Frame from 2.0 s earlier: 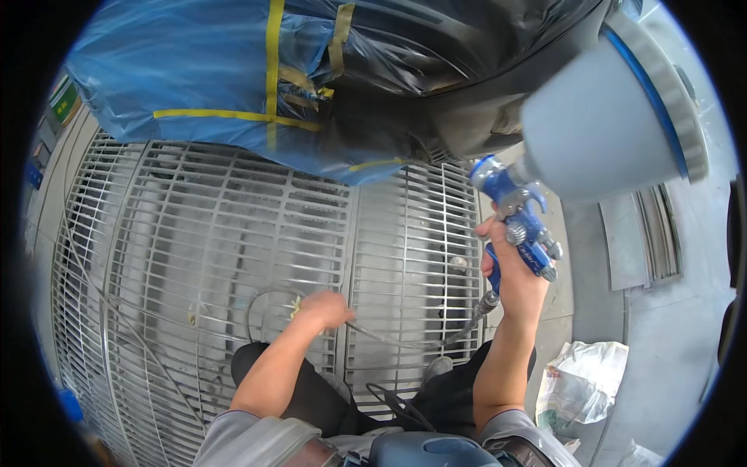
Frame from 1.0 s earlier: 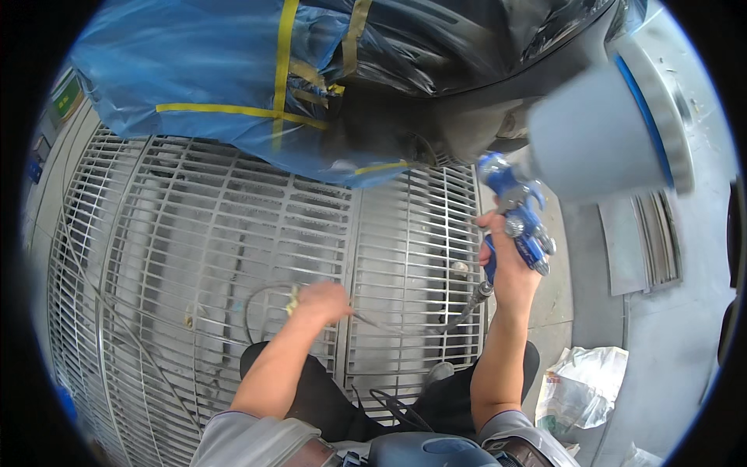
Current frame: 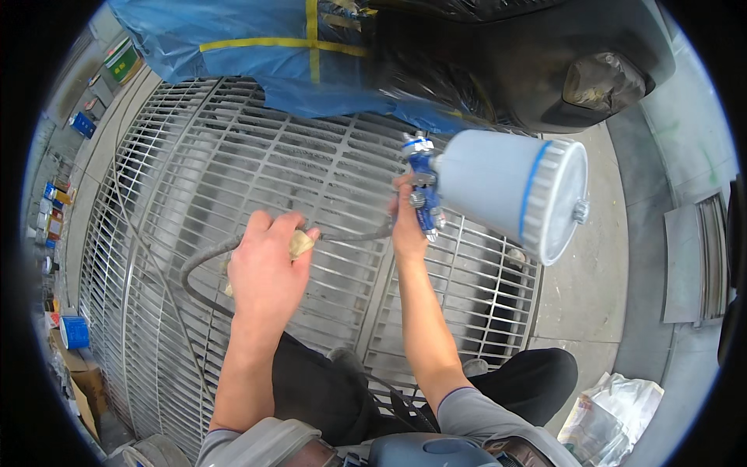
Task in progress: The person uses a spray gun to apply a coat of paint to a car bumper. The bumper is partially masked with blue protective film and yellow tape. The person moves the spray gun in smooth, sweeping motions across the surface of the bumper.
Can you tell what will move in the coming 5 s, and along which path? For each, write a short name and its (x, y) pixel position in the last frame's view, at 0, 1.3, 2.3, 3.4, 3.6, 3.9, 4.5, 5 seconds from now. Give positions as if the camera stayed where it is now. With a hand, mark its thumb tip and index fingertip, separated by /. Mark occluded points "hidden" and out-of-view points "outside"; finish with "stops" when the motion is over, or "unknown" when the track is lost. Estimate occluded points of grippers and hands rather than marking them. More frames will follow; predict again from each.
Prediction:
blue spray gun with gray paint cup: (434, 181) (501, 206) (552, 201) (506, 153) (463, 135) (558, 156) (550, 112) (681, 184)
gray air hose: (333, 238) (350, 232) (446, 337) (320, 271) (310, 266) (331, 260) (321, 263) (444, 302)
yellow tack cloth: (299, 244) (320, 238) (489, 233) (447, 395) (451, 389) (456, 394) (460, 378) (356, 259)
left hand: (311, 234)/(297, 223) (331, 237)/(319, 219) (512, 267)/(514, 265) (445, 406)/(439, 395) (448, 403)/(439, 396) (454, 405)/(444, 395) (462, 394)/(460, 386) (392, 289)/(393, 285)
right hand: (402, 184)/(402, 176) (473, 205)/(472, 197) (551, 273)/(536, 276) (469, 179)/(466, 193) (433, 167)/(438, 170) (520, 177)/(514, 178) (515, 148)/(507, 155) (660, 199)/(649, 188)

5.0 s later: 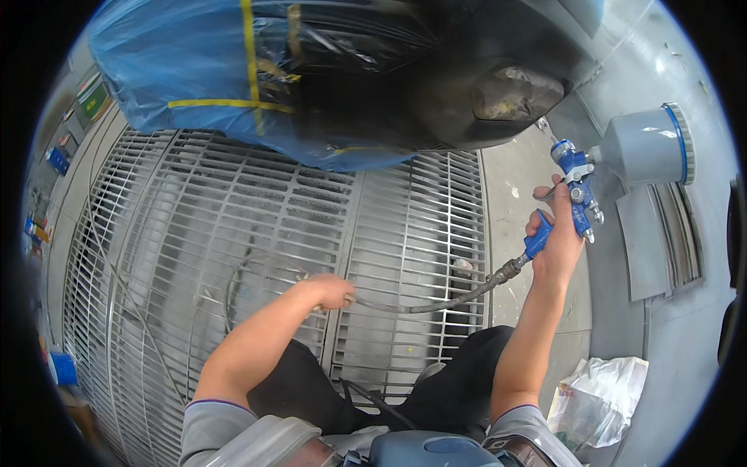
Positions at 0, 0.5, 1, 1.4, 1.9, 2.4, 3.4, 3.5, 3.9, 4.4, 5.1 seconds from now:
blue spray gun with gray paint cup: (586, 167) (484, 206) (471, 203) (482, 194) (453, 190) (503, 196) (499, 182) (478, 190) (527, 170) (473, 183) (517, 161)
gray air hose: (379, 306) (350, 302) (365, 296) (365, 299) (351, 302) (364, 299) (390, 296) (389, 301) (394, 289) (393, 300) (392, 295)
yellow tack cloth: (308, 281) (266, 268) (279, 301) (284, 300) (267, 294) (276, 287) (307, 284) stops
left hand: (342, 304)/(344, 301) (316, 288)/(306, 280) (327, 303)/(316, 298) (337, 304)/(322, 299) (322, 300)/(303, 295) (329, 297)/(313, 292) (360, 302)/(343, 294) (360, 307)/(343, 299) (366, 298)/(348, 290) (361, 305)/(345, 297) (358, 300)/(342, 293)
right hand: (562, 186)/(554, 179) (468, 223)/(463, 224) (451, 222)/(450, 228) (461, 214)/(455, 221) (431, 214)/(428, 207) (481, 211)/(473, 214) (478, 206)/(478, 206) (464, 213)/(465, 211) (508, 193)/(502, 198) (459, 207)/(461, 204) (491, 188)/(487, 194)

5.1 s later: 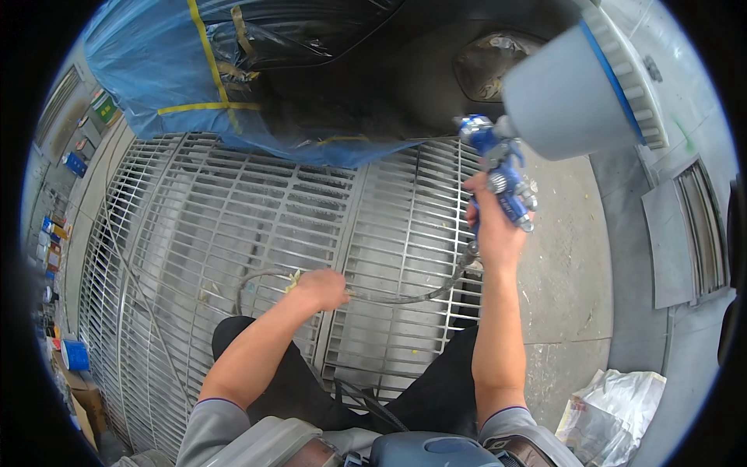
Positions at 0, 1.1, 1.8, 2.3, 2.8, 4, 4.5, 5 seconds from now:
blue spray gun with gray paint cup: (507, 142) (482, 130) (477, 126) (599, 162) (574, 132) (599, 159) (610, 123) (583, 152)
gray air hose: (371, 298) (373, 298) (378, 290) (377, 265) (348, 264) (485, 279) (553, 270) (520, 267)
yellow tack cloth: (294, 281) (297, 281) (298, 277) (282, 264) (273, 257) (383, 312) (501, 357) (443, 291)
left hand: (347, 300)/(332, 292) (349, 302)/(337, 294) (350, 298)/(338, 288) (338, 275)/(324, 264) (312, 273)/(307, 267) (417, 289)/(417, 283) (519, 305)/(499, 313) (492, 288)/(478, 285)
right hand: (474, 177)/(472, 185) (456, 172)/(455, 166) (460, 158)/(458, 147) (573, 162)/(568, 157) (541, 147)/(541, 138) (587, 173)/(581, 169) (598, 134)/(591, 135) (575, 167)/(569, 172)

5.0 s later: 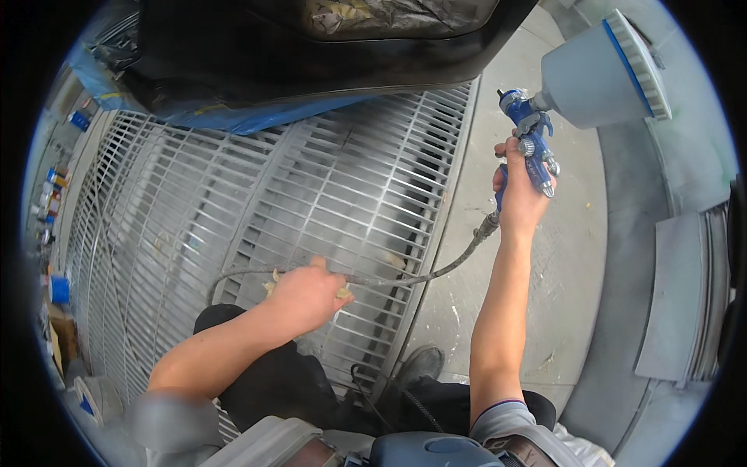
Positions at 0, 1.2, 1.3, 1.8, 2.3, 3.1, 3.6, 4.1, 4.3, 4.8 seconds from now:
blue spray gun with gray paint cup: (537, 114) (433, 99) (478, 105) (499, 133) (477, 138) (382, 160) (537, 150) (354, 169) (454, 146) (452, 149)
gray air hose: (373, 281) (371, 308) (379, 305) (386, 290) (386, 294) (378, 290) (396, 267) (375, 278) (390, 278) (390, 272)
yellow tack cloth: (273, 284) (292, 277) (296, 276) (295, 268) (298, 271) (290, 275) (289, 268) (282, 276) stops
left hand: (348, 298)/(334, 288) (355, 315)/(340, 303) (359, 313)/(344, 301) (364, 299)/(347, 288) (367, 305)/(348, 294) (362, 304)/(338, 296) (373, 284)/(351, 276) (366, 296)/(335, 291) (373, 293)/(344, 290) (373, 292)/(349, 284)
right hand: (516, 137)/(507, 146) (418, 142)/(415, 148) (456, 139)/(452, 151) (474, 162)/(471, 168) (454, 166)/(452, 175) (374, 190)/(376, 188) (507, 164)/(500, 165) (351, 192)/(354, 186) (432, 170)/(429, 178) (429, 172)/(429, 173)

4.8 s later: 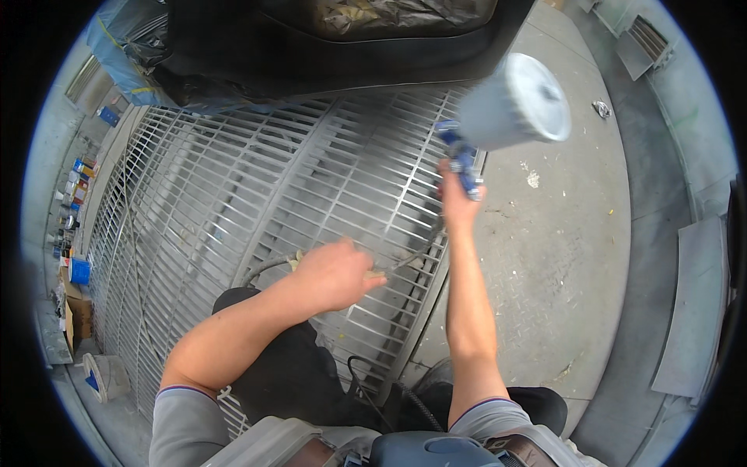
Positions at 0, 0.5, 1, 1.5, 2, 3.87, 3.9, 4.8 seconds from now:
blue spray gun with gray paint cup: (465, 145) (439, 136) (552, 141) (540, 139) (519, 71) (443, 10) (446, 14) (516, 11)
gray air hose: (400, 264) (394, 266) (400, 256) (402, 279) (430, 313) (364, 239) (363, 238) (288, 215)
yellow tack cloth: (296, 260) (297, 259) (301, 256) (304, 261) (347, 308) (310, 250) (311, 250) (217, 229)
left hand: (381, 281)/(359, 273) (378, 282)/(353, 276) (381, 274)/(361, 266) (376, 291)/(358, 281) (407, 310)/(398, 299) (364, 276)/(356, 264) (363, 276)/(354, 264) (279, 233)/(275, 231)
right hand: (442, 167)/(443, 168) (419, 161)/(418, 167) (530, 149)/(523, 152) (515, 160)/(509, 169) (519, 110)/(524, 127) (380, 54)/(382, 61) (392, 52)/(391, 59) (488, 41)/(489, 38)

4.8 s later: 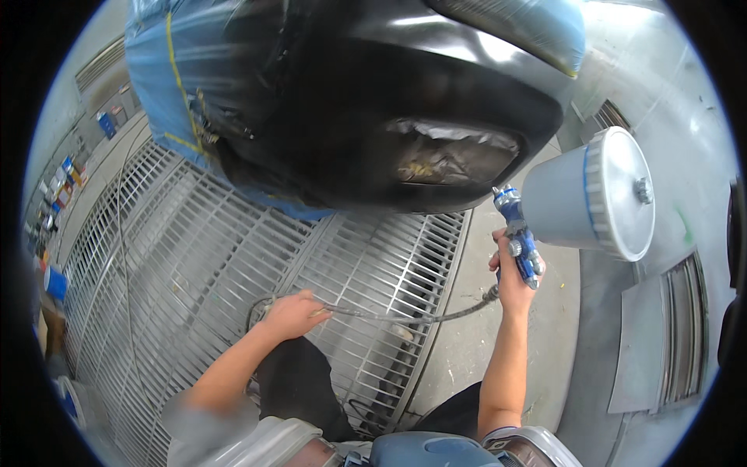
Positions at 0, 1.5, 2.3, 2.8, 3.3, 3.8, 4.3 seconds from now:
blue spray gun with gray paint cup: (524, 216) (603, 200) (505, 111) (630, 170) (301, 36) (647, 155) (638, 124)
gray air hose: (362, 314) (359, 383) (354, 402) (379, 393) (360, 394) (435, 379) (503, 421)
yellow tack cloth: (268, 308) (325, 374) (333, 376) (339, 378) (320, 382) (374, 378) outside
left hand: (329, 318)/(320, 315) (333, 383)/(330, 377) (336, 395)/(327, 389) (350, 393)/(344, 382) (333, 398)/(325, 387) (384, 394)/(373, 383) (402, 456)/(379, 449)
right hand: (505, 237)/(505, 227) (568, 223)/(560, 237) (484, 163)/(479, 173) (599, 197)/(591, 207) (308, 99)/(327, 126) (631, 175)/(626, 183) (633, 147)/(632, 163)

